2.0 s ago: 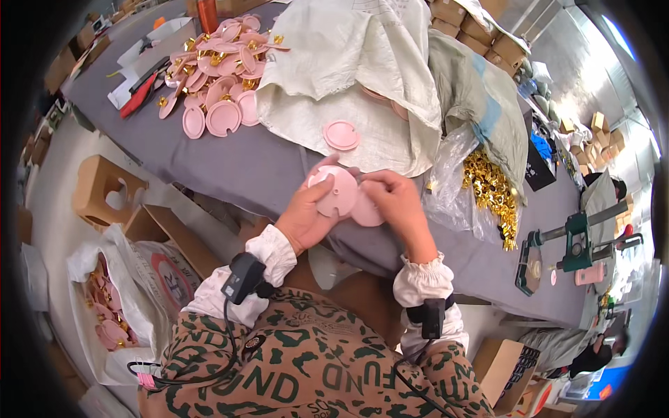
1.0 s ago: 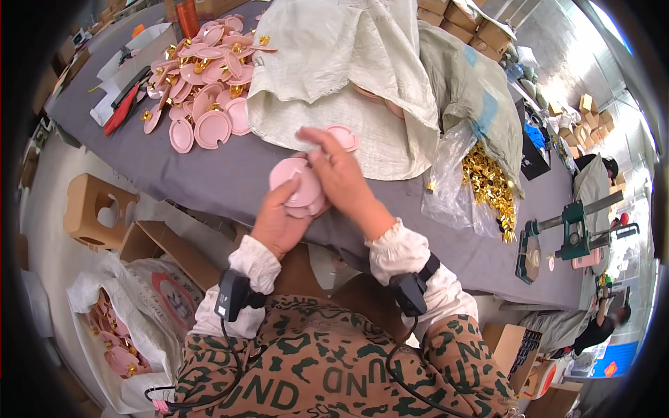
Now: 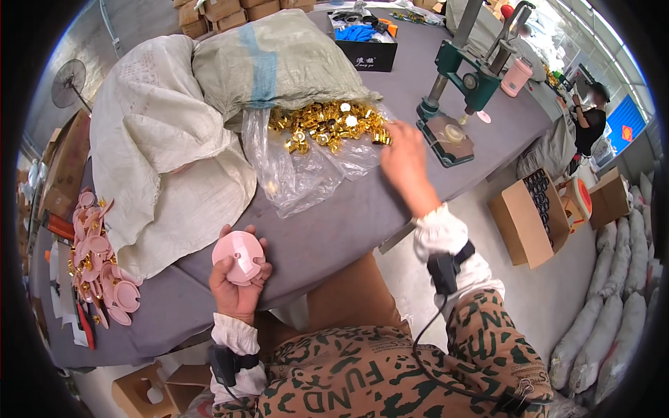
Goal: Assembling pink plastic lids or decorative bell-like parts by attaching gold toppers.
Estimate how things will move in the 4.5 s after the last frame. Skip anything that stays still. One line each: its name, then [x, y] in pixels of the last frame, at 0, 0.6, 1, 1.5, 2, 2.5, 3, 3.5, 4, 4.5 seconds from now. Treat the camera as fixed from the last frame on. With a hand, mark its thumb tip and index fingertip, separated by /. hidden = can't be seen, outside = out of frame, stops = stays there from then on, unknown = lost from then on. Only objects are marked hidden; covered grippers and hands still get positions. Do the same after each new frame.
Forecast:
stack of pink lids: [238, 257] [242, 264] [240, 268] [245, 264] [245, 240] [266, 230] [265, 261] [266, 266] [266, 271] [99, 248]
gold topper: hidden [350, 164] [350, 164] [348, 166] [342, 165] [308, 197] [300, 246] [294, 255] [288, 260] hidden
left hand: [231, 261]/[230, 227] [231, 266]/[234, 236] [230, 268]/[234, 237] [212, 257]/[234, 232] [227, 250]/[234, 216] [258, 241]/[257, 208] [274, 276]/[261, 226] [291, 282]/[267, 234] [295, 293]/[264, 242] [104, 252]/[92, 245]
right hand: [384, 150]/[380, 132] [281, 182]/[269, 176] [288, 196]/[281, 189] [358, 173]/[347, 157] [346, 168]/[344, 163] [316, 203]/[318, 198] [304, 257]/[297, 235] [300, 263]/[293, 247] [293, 267]/[287, 249] [283, 251]/[275, 228]

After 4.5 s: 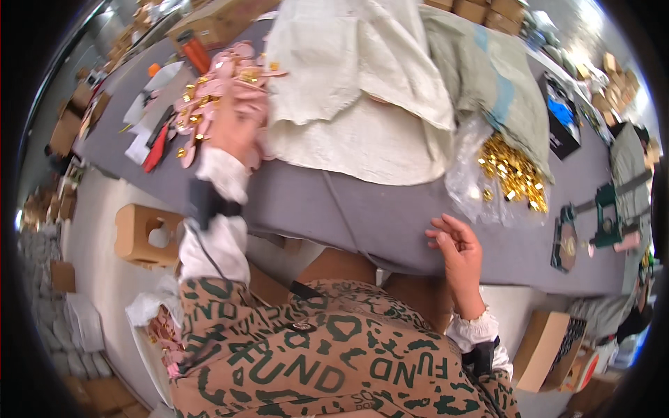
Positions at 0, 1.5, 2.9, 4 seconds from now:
stack of pink lids: [247, 102] [430, 213] [300, 121] [432, 217]
left hand: [251, 110]/[238, 94] [443, 220]/[439, 194] [273, 104]/[303, 93] [441, 218]/[439, 195]
right hand: [434, 236]/[438, 214] [456, 230]/[459, 213] [499, 217]/[499, 210] [444, 232]/[450, 216]

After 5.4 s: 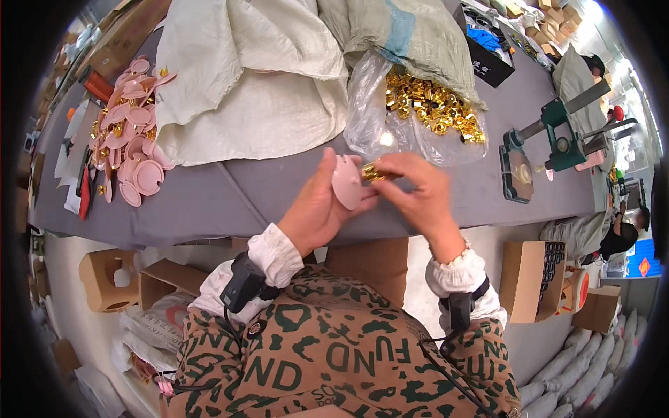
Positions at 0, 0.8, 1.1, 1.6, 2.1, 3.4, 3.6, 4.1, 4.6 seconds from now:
stack of pink lids: [346, 182] [262, 166] [124, 83] hidden hidden hidden hidden hidden hidden
gold topper: [370, 173] [279, 163] [119, 95] hidden hidden hidden hidden hidden hidden
white woven sack: [249, 78] [249, 78] [241, 44] [255, 28] [284, 27] [278, 38] [264, 36] [253, 38] [254, 50]
heap of plain pink lids: hidden hidden hidden [268, 65] [268, 65] [277, 79] [273, 95] [283, 111] [280, 108]
left hand: [315, 150]/[356, 161] [273, 159]/[261, 140] [141, 77]/[127, 68] [258, 24]/[260, 18] [293, 0]/outside [275, 66]/[278, 65] [267, 85]/[267, 75] [250, 118]/[248, 100] [276, 153]/[270, 142]
right hand: [382, 179]/[382, 161] [309, 175]/[309, 154] [323, 113]/[332, 89] [334, 90]/[344, 66] [331, 100]/[337, 87] [362, 89]/[371, 64] [368, 82]/[376, 55] [374, 83]/[377, 60] [309, 148]/[306, 138]

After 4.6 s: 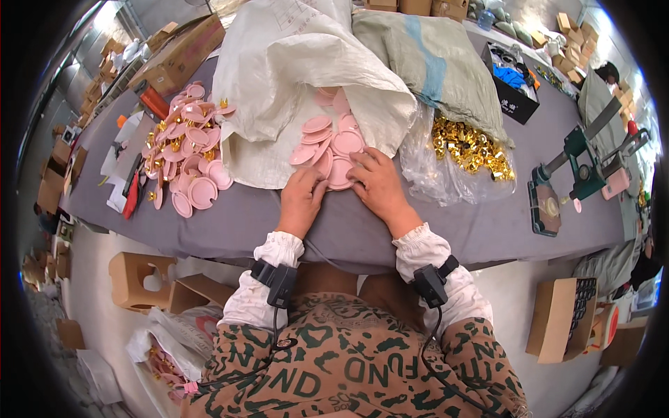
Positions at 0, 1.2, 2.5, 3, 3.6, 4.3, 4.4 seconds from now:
stack of pink lids: hidden [305, 215] [313, 215] [344, 219] [347, 223] [205, 119] [191, 112]
gold topper: hidden hidden hidden [472, 167] [372, 218] [202, 97] [189, 92]
left hand: [325, 186]/[321, 176] [284, 204]/[299, 190] [295, 211]/[308, 188] [329, 214]/[345, 192] [343, 216]/[354, 194] [236, 130]/[229, 123] [216, 117]/[208, 113]
right hand: [355, 184]/[353, 175] [332, 184]/[323, 173] [329, 217]/[323, 210] [471, 170]/[477, 170] [380, 224]/[373, 207] [400, 213]/[403, 191] [402, 211]/[404, 191]

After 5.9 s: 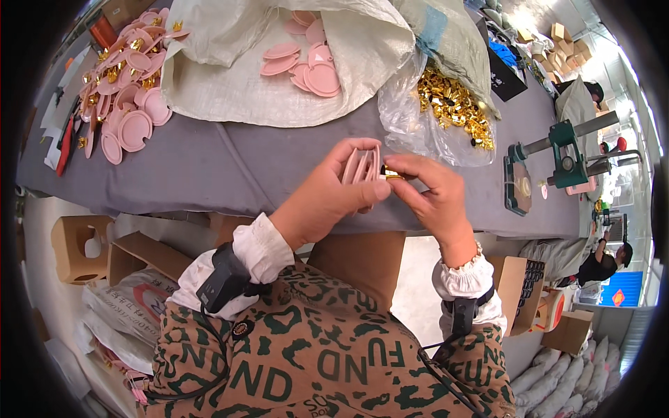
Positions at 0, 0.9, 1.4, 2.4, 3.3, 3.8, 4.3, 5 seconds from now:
stack of pink lids: [362, 170] [359, 189] [166, 63] [309, 171] [353, 181] [349, 180] [288, 178] [318, 175]
gold topper: [390, 172] [385, 188] [167, 34] hidden hidden hidden hidden hidden
gold topper: hidden hidden hidden hidden [383, 183] [376, 188] [313, 177] hidden
left hand: [382, 178]/[378, 149] [381, 225]/[370, 156] [189, 63]/[178, 57] [289, 150]/[317, 138] [365, 159]/[371, 152] [359, 166]/[363, 157] [289, 171]/[304, 155] [288, 137]/[331, 147]
right hand: [394, 184]/[391, 168] [385, 196]/[387, 180] [421, 166]/[414, 151] [388, 144]/[390, 129] [386, 193]/[391, 173] [372, 200]/[376, 178] [340, 197]/[340, 166] [474, 152]/[479, 144]

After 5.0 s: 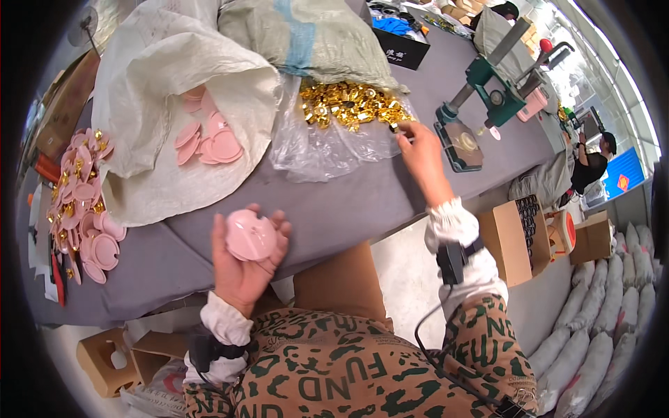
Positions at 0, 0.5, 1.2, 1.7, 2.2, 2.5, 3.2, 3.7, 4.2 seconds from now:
stack of pink lids: [250, 235] [278, 220] [282, 225] [277, 217] [85, 173] [187, 224] [277, 242] [286, 206] [283, 206]
gold topper: [396, 129] [341, 169] [303, 221] [159, 179] [83, 153] hidden hidden hidden hidden
gold topper: hidden hidden hidden hidden hidden hidden [363, 127] [362, 118] [311, 192]
left hand: [212, 215]/[250, 207] [247, 197]/[285, 191] [257, 195]/[294, 198] [282, 212]/[290, 202] [76, 177]/[96, 149] [147, 212]/[187, 185] [245, 217]/[287, 212] [249, 180]/[297, 180] [244, 178]/[298, 177]
right hand: [397, 138]/[399, 127] [349, 178]/[347, 159] [312, 225]/[300, 209] [301, 235]/[291, 221] [323, 225]/[315, 197] [348, 190]/[345, 179] [365, 134]/[364, 121] [360, 128]/[363, 116] [320, 196]/[311, 175]

